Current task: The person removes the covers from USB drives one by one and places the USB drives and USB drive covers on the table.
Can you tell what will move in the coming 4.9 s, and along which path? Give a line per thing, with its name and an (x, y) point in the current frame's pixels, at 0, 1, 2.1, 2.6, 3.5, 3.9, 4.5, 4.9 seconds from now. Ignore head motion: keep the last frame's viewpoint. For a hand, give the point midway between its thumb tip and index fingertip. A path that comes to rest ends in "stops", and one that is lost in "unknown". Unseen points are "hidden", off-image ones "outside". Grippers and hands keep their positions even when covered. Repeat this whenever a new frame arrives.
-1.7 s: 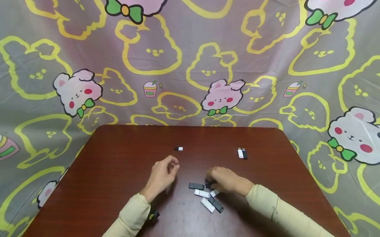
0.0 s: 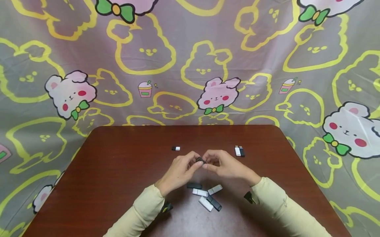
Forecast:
black USB drive: (202, 161) (205, 169) (210, 168) (210, 155) (230, 134) (233, 137) (232, 147) (233, 150)
black USB drive cover: (198, 159) (197, 167) hidden hidden hidden hidden (187, 155) (189, 155)
left hand: (203, 163) (202, 171) unknown
right hand: (202, 167) (202, 177) (203, 167) (212, 162) (232, 140) (235, 143) (234, 154) (235, 158)

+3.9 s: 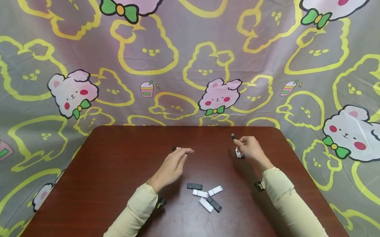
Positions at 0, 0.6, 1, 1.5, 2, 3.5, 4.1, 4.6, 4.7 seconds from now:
black USB drive: (234, 138) (233, 148) (233, 151) (234, 153) (235, 152) hidden (234, 150) stops
black USB drive cover: hidden (188, 155) (190, 155) (189, 154) (184, 153) (184, 145) (183, 148) stops
left hand: (190, 153) (190, 156) (191, 157) (190, 156) (185, 155) (185, 147) (184, 149) (182, 148) (181, 147)
right hand: (236, 144) (235, 155) (235, 159) (237, 159) (234, 158) (226, 147) (223, 159) stops

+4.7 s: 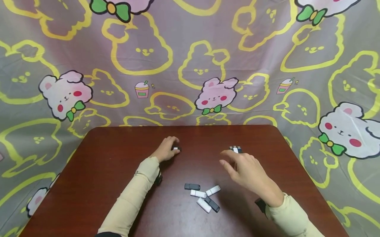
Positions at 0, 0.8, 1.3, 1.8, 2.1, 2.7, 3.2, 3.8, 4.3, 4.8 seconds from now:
white USB drive: (214, 190) (214, 190) (213, 190) (210, 188) (210, 182) (208, 164) (204, 161) (203, 166) stops
white USB drive cover: (208, 193) (208, 193) (208, 193) (205, 191) (204, 182) (202, 163) (196, 160) (198, 164) (198, 168) (198, 168)
left hand: (178, 147) (168, 158) (169, 169) (172, 172) (177, 173) (191, 166) (200, 162) (203, 168) (203, 172) (202, 171)
right hand: (220, 160) (212, 170) (212, 185) (213, 187) (214, 183) (214, 166) (208, 164) (202, 172) (204, 176) (205, 176)

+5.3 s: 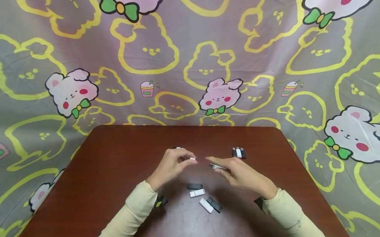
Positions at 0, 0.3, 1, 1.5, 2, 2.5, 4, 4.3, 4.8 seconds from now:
white USB drive: (217, 167) (218, 162) (227, 139) (232, 135) (231, 141) (230, 151) stops
white USB drive cover: (192, 159) (193, 156) (191, 155) (190, 156) (190, 155) (188, 156) (185, 153) (184, 150) (185, 145)
left hand: (197, 162) (196, 158) (194, 158) (194, 159) (194, 160) (193, 160) (187, 155) (186, 151) (187, 145)
right hand: (210, 166) (215, 167) (226, 146) (232, 142) (233, 147) (233, 156) (228, 162) (229, 156) (225, 155)

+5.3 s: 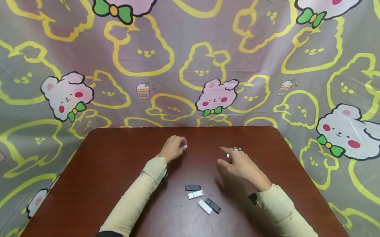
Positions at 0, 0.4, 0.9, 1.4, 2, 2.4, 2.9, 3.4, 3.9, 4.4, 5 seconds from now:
black USB drive: (195, 188) (195, 188) (195, 188) (195, 188) (195, 188) (195, 188) (194, 187) (195, 185) (198, 179) (199, 165) (199, 164)
black USB drive cover: (188, 188) (188, 188) (188, 188) (188, 188) (188, 188) (188, 188) (188, 187) (189, 184) (193, 177) (195, 162) (193, 162)
left hand: (186, 147) (186, 149) (185, 150) (184, 151) (180, 146) (176, 154) (177, 160) (179, 163) (179, 163) (186, 161) (196, 165)
right hand: (219, 156) (218, 158) (214, 160) (211, 160) (203, 169) (195, 179) (194, 188) (196, 187) (199, 180) (200, 169) (197, 169)

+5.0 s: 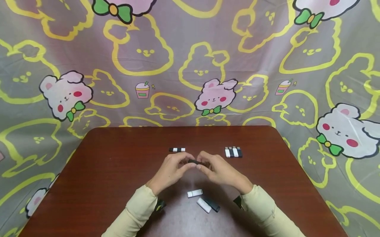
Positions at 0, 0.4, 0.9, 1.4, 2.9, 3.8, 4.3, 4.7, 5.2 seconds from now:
black USB drive: (199, 163) (202, 166) (202, 170) (201, 170) (211, 166) (219, 150) (225, 140) (226, 143) (223, 148)
black USB drive cover: (192, 161) (194, 164) (193, 167) (192, 168) (182, 161) (186, 162) (184, 161) (185, 162) (185, 164)
left hand: (195, 164) (197, 168) (196, 170) (195, 172) (187, 166) (187, 166) (187, 162) (188, 164) (187, 166)
right hand: (196, 167) (195, 172) (194, 174) (193, 175) (206, 169) (219, 156) (226, 148) (227, 150) (224, 155)

